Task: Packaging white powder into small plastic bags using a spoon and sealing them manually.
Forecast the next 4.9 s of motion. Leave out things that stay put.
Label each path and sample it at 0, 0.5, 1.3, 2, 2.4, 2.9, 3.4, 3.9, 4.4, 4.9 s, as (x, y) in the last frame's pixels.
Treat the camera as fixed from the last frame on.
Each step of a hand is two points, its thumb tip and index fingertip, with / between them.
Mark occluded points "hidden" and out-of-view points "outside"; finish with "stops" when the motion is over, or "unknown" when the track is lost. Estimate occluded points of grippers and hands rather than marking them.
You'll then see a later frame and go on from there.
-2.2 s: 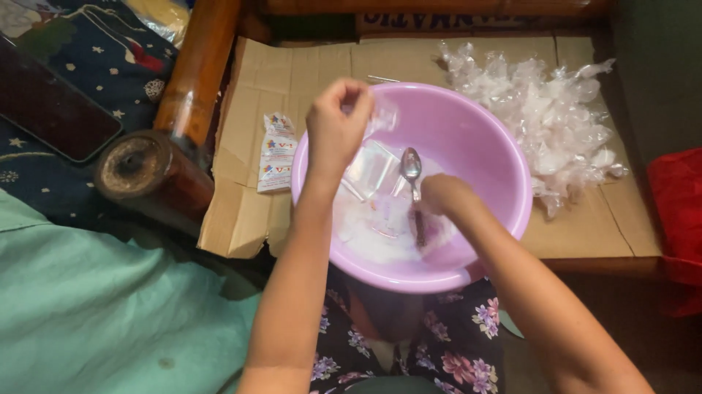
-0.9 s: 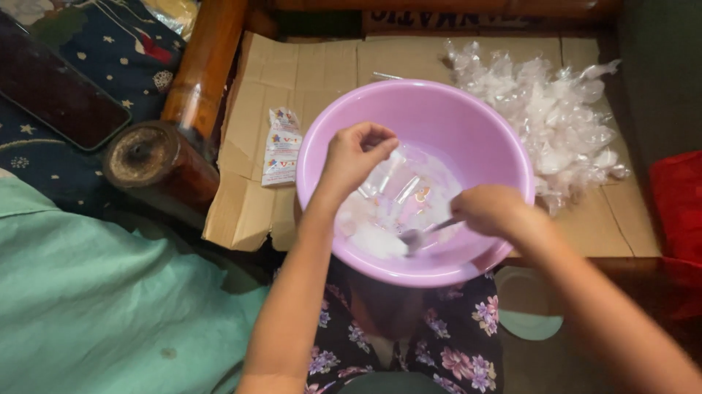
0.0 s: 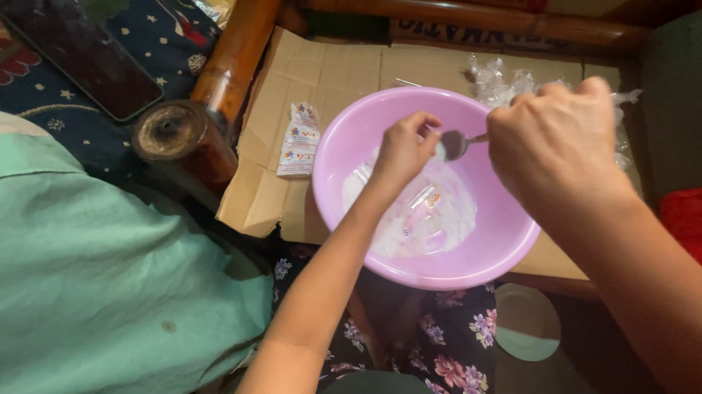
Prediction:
metal spoon: (477, 140) (455, 192) (421, 196) stops
small clear plastic bag: (422, 175) (413, 111) (440, 121) (411, 145) (422, 157) (419, 179) (526, 81) hidden hidden hidden
left hand: (439, 134)/(441, 125) (418, 72)/(423, 69) (415, 143)/(413, 137) (414, 131)/(408, 115) (426, 159)/(423, 153) (421, 144)/(427, 160) (415, 190)/(409, 175) (399, 223)/(396, 218) (394, 211)/(394, 202) (261, 122)/(220, 97)
right hand: (507, 119)/(521, 150) (474, 193)/(485, 204) (473, 99)/(479, 96) (418, 163)/(441, 133) (436, 151)/(440, 153) (425, 158)/(428, 151) (583, 45)/(589, 53) (442, 231)/(437, 217) (443, 231)/(435, 226) (441, 231)/(433, 245)

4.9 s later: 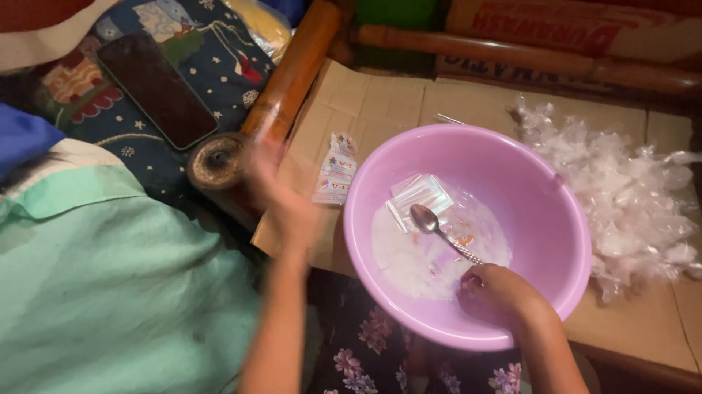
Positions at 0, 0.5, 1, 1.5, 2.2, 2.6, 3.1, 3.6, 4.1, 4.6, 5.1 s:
small clear plastic bag: hidden hidden hidden hidden (435, 177) (478, 219) (435, 180) (432, 197) (419, 191) (410, 192) (404, 187)
small clear plastic bag: hidden hidden hidden hidden hidden hidden (478, 185) (492, 200) (500, 203) (529, 210) (523, 193)
left hand: (302, 166)/(268, 143) (175, 63)/(102, 32) (167, 64)/(114, 22) (408, 201)/(410, 191) (427, 156)/(422, 163) (484, 209)/(477, 212) (417, 160)/(421, 167) (417, 160)/(412, 151) (416, 165)/(411, 157) (397, 155)/(403, 148) (404, 158)/(397, 150)
right hand: (471, 287)/(461, 298) (467, 284)/(460, 289) (459, 291)/(459, 289) (466, 288)/(461, 277) (467, 280)/(462, 279) (470, 233)/(480, 203) (512, 200)/(517, 200) (528, 189)/(520, 204) (532, 189)/(523, 199) (549, 191)/(542, 197) (530, 193)/(526, 200)

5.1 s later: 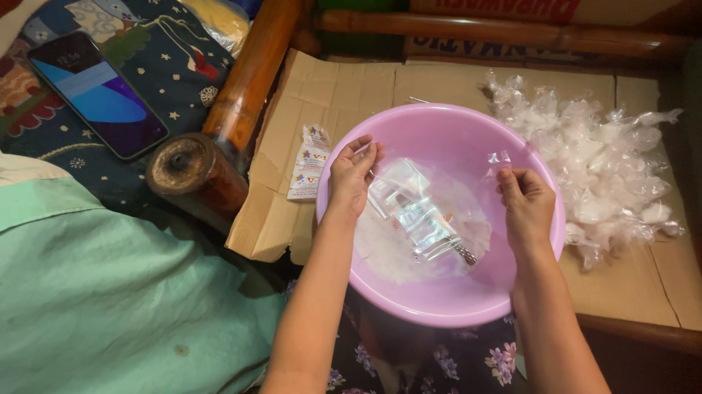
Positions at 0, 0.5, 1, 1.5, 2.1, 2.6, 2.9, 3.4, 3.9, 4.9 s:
small clear plastic bag: (378, 175) (380, 175) (380, 174) (381, 175) (382, 174) (382, 175) (382, 176) (444, 379) (383, 294) (287, 159)
small clear plastic bag: (497, 170) (492, 172) (482, 172) (488, 172) (487, 172) (491, 176) (485, 177) (482, 192) (481, 189) (486, 189)
left hand: (375, 145)/(368, 137) (378, 144)/(372, 139) (379, 144)/(373, 138) (380, 144)/(374, 139) (379, 143)/(373, 139) (371, 141)/(371, 139) (371, 142)/(371, 139) (379, 142)/(371, 130) (408, 358)/(419, 311) (276, 141)/(283, 146)
right hand: (504, 169)/(501, 176) (491, 174)/(489, 175) (494, 169)/(491, 182) (490, 173)/(486, 168) (497, 170)/(495, 179) (506, 168)/(499, 183) (497, 170)/(496, 175) (491, 170)/(491, 175) (485, 172)/(486, 178) (497, 171)/(490, 174)

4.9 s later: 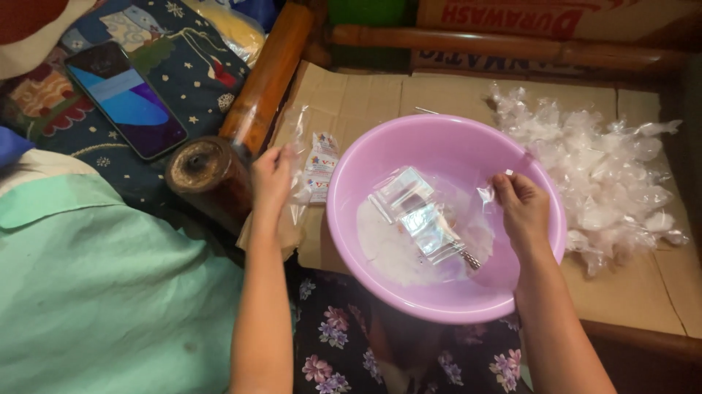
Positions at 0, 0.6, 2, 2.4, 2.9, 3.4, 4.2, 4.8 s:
metal spoon: (442, 233) (442, 233) (432, 231) (463, 210) (414, 223) (496, 260) (459, 245) (495, 197)
small clear plastic bag: (298, 164) (415, 163) (360, 172) (357, 173) (362, 173) (373, 174) (365, 156) (381, 160)
small clear plastic bag: (489, 195) (470, 211) hidden hidden hidden hidden hidden hidden
left hand: (288, 146)/(295, 151) (397, 168)/(405, 163) (375, 175)/(371, 174) (372, 177)/(367, 172) (372, 175)/(367, 172) (379, 176)/(376, 176) (399, 176)/(402, 168) (429, 185)/(424, 185)
right hand: (499, 177)/(493, 181) (487, 175)/(486, 149) (440, 261)/(444, 231) (464, 216)/(484, 199) (443, 235)/(430, 228) (524, 246)/(517, 259) (496, 214)/(479, 220) (574, 184)/(549, 188)

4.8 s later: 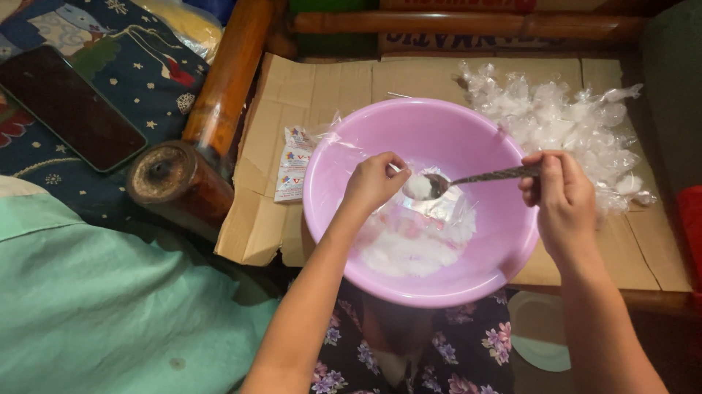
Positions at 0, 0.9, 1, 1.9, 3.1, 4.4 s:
metal spoon: (474, 178) (427, 177) (438, 169) (491, 183) (506, 141) (449, 190)
small clear plastic bag: (356, 151) (400, 177) (393, 179) (382, 144) (435, 186) (376, 154)
left hand: (408, 172)/(403, 173) (403, 146)/(405, 143) (409, 148)/(406, 142) (377, 99)/(376, 96) (445, 152)/(444, 154) (364, 114)/(362, 113)
right hand: (550, 158)/(526, 165) (446, 176)/(440, 172) (463, 172)/(461, 166) (564, 138)/(543, 150) (563, 112)/(555, 111) (485, 180)/(479, 181)

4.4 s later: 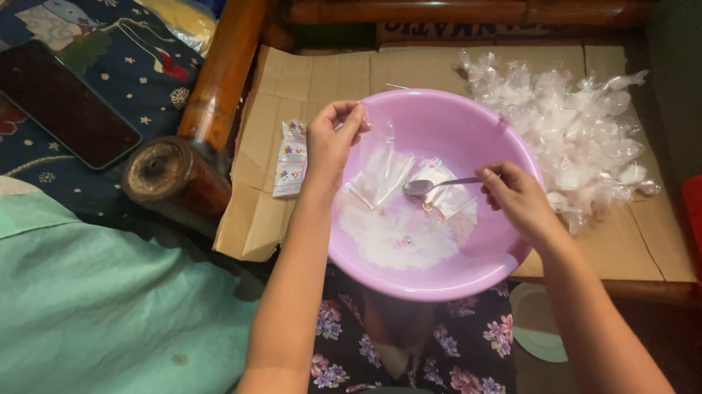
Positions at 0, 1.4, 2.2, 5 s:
metal spoon: (450, 183) (540, 138) (467, 179) (443, 204)
small clear plastic bag: (375, 148) (424, 177) (381, 149) (405, 176)
left hand: (362, 106)/(360, 105) (436, 139)/(435, 141) (378, 108)/(376, 108) (397, 162)/(390, 151)
right hand: (487, 172)/(480, 174) (674, 97)/(639, 107) (515, 166)/(512, 159) unknown

